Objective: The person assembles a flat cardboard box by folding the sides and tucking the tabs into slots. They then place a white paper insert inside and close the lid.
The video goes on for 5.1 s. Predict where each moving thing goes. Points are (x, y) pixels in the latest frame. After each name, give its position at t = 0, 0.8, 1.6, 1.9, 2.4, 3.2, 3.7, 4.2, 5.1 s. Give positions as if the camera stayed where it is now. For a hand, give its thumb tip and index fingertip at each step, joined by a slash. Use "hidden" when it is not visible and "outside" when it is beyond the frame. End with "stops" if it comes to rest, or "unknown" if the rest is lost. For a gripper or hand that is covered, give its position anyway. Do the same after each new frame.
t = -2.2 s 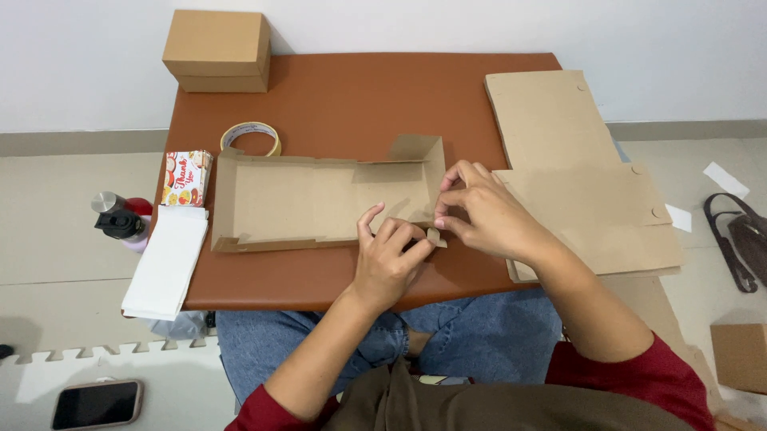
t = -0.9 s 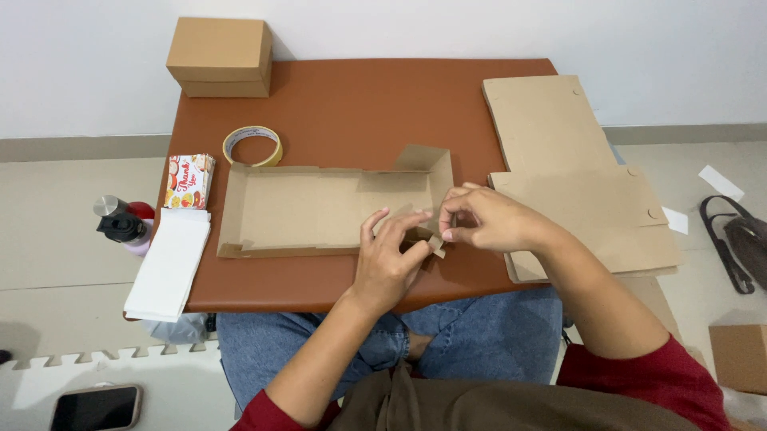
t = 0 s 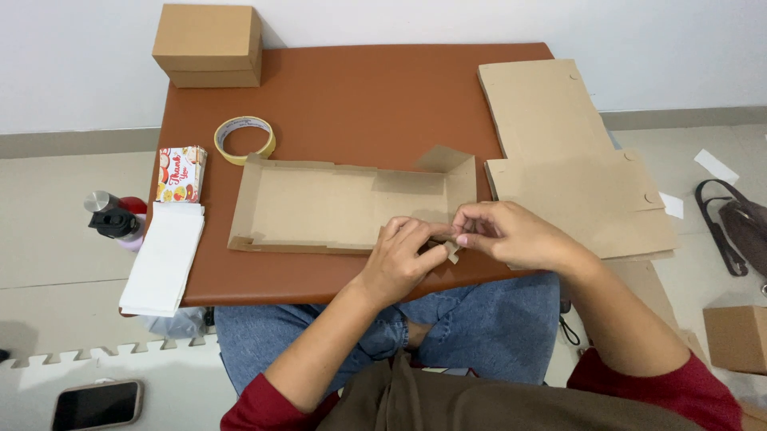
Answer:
brown cardboard box with hinged lid: (352, 206) (378, 203) (389, 166) (385, 172) (389, 172) (388, 165) (383, 162) stops
left hand: (454, 244)/(437, 255) (455, 268)/(456, 271) (398, 269)/(391, 243) (368, 274)/(362, 282) (374, 244)/(367, 245) (374, 244)/(375, 242) (385, 259)/(376, 243) (344, 240)/(345, 231) (380, 229)/(383, 229)
right hand: (461, 243)/(459, 248) (521, 209)/(480, 207) (404, 238)/(392, 231) (425, 228)/(417, 232) (411, 242)/(409, 245) (388, 243)/(394, 252) (387, 232)/(393, 239) (437, 201)/(425, 182) (419, 194)/(419, 192)

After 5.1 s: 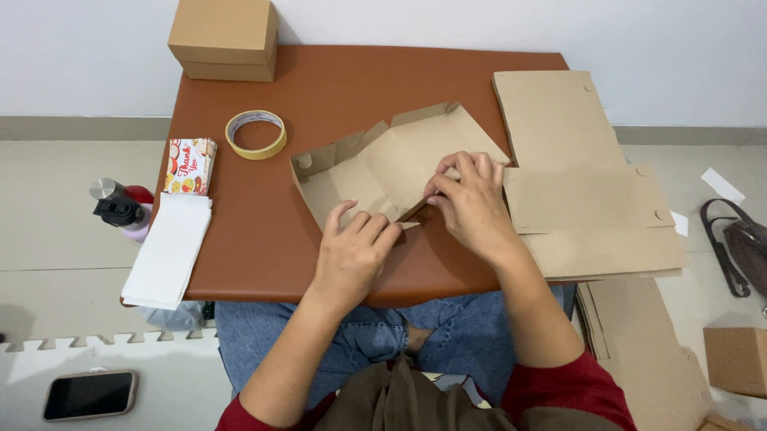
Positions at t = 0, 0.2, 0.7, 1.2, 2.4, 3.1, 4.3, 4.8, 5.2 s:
brown cardboard box with hinged lid: (395, 170) (394, 163) (402, 167) (398, 168) (400, 170) (394, 170) (391, 157) (380, 152) (380, 161)
left hand: (390, 233)/(393, 233) (382, 229)/(387, 229) (390, 228)/(386, 244) (390, 238)/(387, 252) (390, 239)/(383, 253) (398, 240)/(391, 223) (332, 258)/(349, 250) (392, 250)/(412, 232) (362, 211)/(356, 208)
right hand: (431, 200)/(431, 198) (413, 210)/(415, 210) (407, 212)/(403, 218) (393, 221)/(400, 221) (388, 223)/(391, 225) (405, 206)/(396, 221) (436, 174)/(436, 178) (417, 258)/(415, 221) (445, 240)/(436, 232)

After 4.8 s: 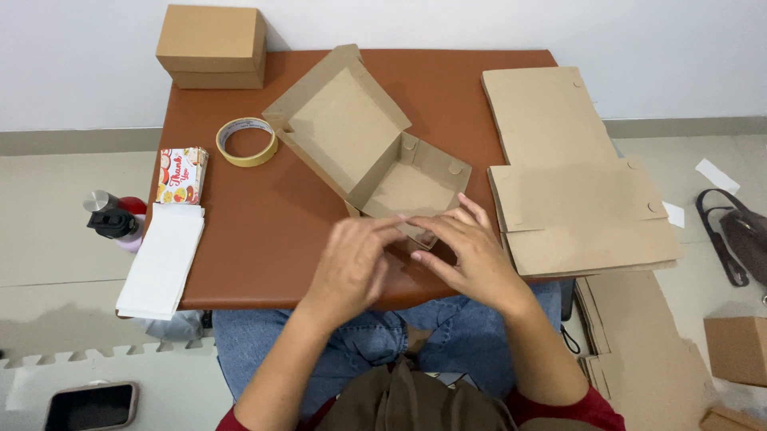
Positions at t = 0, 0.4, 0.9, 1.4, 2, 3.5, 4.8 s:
brown cardboard box with hinged lid: (369, 156) (370, 164) (374, 176) (366, 172) (375, 181) (371, 177) (387, 174)
left hand: (384, 253)/(404, 234) (354, 215)/(347, 212) (349, 208)/(344, 206) (382, 225)/(387, 220) (381, 226)/(384, 222) (389, 243)/(382, 226) (344, 246)/(337, 241)
right hand: (410, 259)/(407, 222) (438, 240)/(429, 233) (452, 233)/(441, 231) (407, 242)/(401, 229) (399, 232)/(399, 237) (402, 233)/(401, 236) (382, 233)/(375, 229)

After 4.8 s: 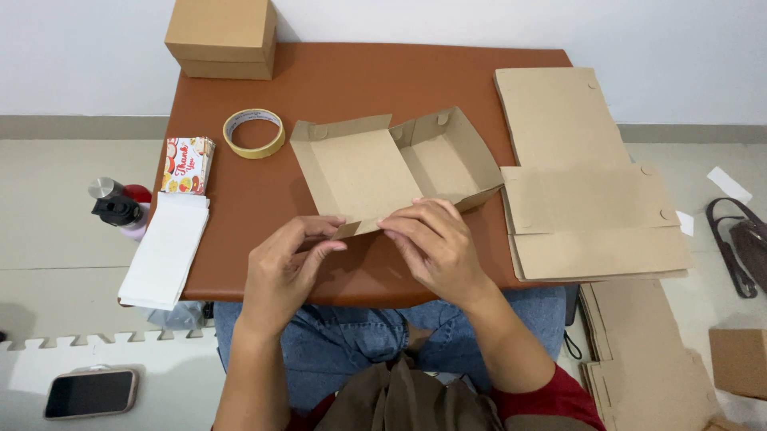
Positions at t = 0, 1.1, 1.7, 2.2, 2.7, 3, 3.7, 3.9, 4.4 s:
brown cardboard box with hinged lid: (393, 171) (391, 180) (392, 179) (396, 198) (416, 193) (419, 175) (419, 168) (416, 171) (411, 169)
left hand: (347, 242)/(340, 238) (352, 251)/(352, 247) (359, 254)/(359, 255) (341, 268)/(340, 230) (411, 262)/(409, 255) (444, 239)/(442, 233) (455, 238)/(454, 244) stops
right hand: (386, 231)/(379, 226) (365, 255)/(368, 263) (373, 246)/(372, 254) (424, 268)/(403, 283) (528, 192)/(503, 186) (473, 260)/(476, 236) (477, 218)/(479, 219) (474, 222)/(473, 224) (466, 226)/(468, 225)

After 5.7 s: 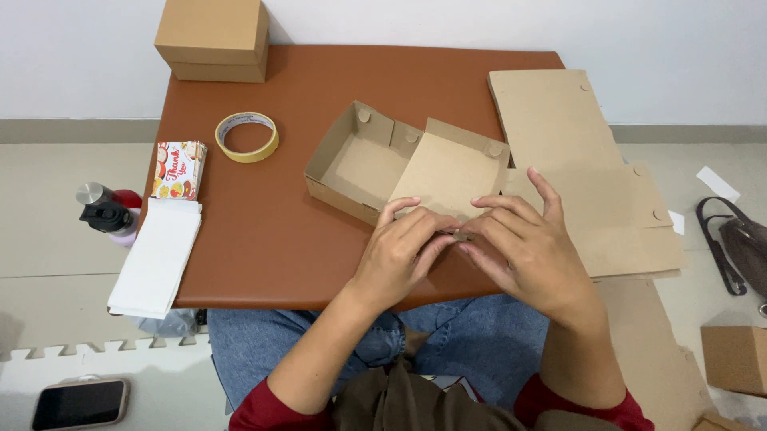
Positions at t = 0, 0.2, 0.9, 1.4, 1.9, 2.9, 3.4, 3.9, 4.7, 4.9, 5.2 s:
brown cardboard box with hinged lid: (407, 171) (407, 171) (410, 168) (396, 159) stops
white paper insert: (155, 257) (155, 257) (155, 257) (155, 257) (155, 257) (156, 258) (244, 228) (394, 208) stops
left hand: (452, 238)/(457, 225) (455, 237)/(453, 231) (367, 239)/(352, 218) (423, 251)/(414, 249) (364, 237)/(367, 230) (153, 296)/(113, 285) (221, 238)/(210, 231) (367, 197)/(379, 199) (354, 131)/(325, 116) (346, 131)/(337, 134) (335, 146)/(331, 137)
right hand: (464, 244)/(461, 231) (472, 238)/(468, 234) (503, 188)/(502, 193) (425, 254)/(418, 218) (437, 242)/(436, 238) (186, 231)/(180, 215) (284, 203)/(285, 199) (415, 215)/(419, 222) (448, 129)/(466, 119) (446, 138)/(443, 137) (458, 153)/(455, 139)

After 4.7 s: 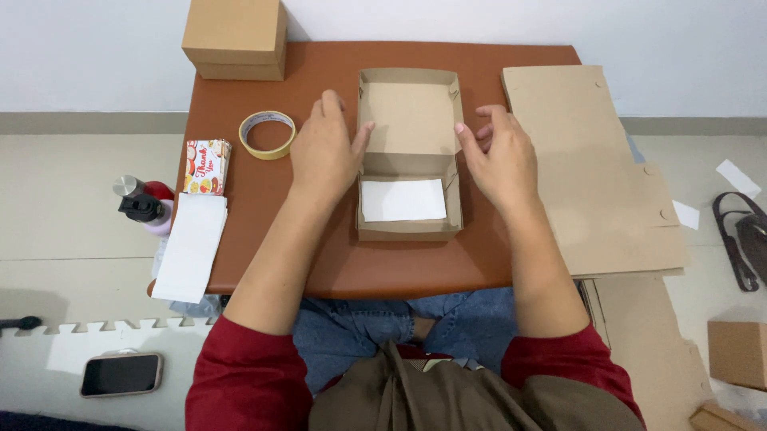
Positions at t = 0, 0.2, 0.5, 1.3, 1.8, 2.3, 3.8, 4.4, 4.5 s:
brown cardboard box with hinged lid: (409, 156) (410, 157) (411, 157) (416, 207) (416, 207) (411, 206) (409, 202) stops
left hand: (369, 128)/(342, 113) (362, 127)/(353, 130) (352, 143)/(348, 134) (353, 229)/(363, 192) (366, 258)/(378, 227) (367, 249)/(368, 224) (372, 249)/(341, 218) (375, 247)/(368, 222) (372, 246)/(363, 220)
right hand: (461, 128)/(478, 117) (459, 135)/(455, 133) (470, 150)/(467, 136) (482, 223)/(467, 177) (464, 239)/(458, 214) (461, 238)/(454, 216) (457, 235)/(454, 208) (455, 234)/(449, 213) (456, 236)/(450, 214)

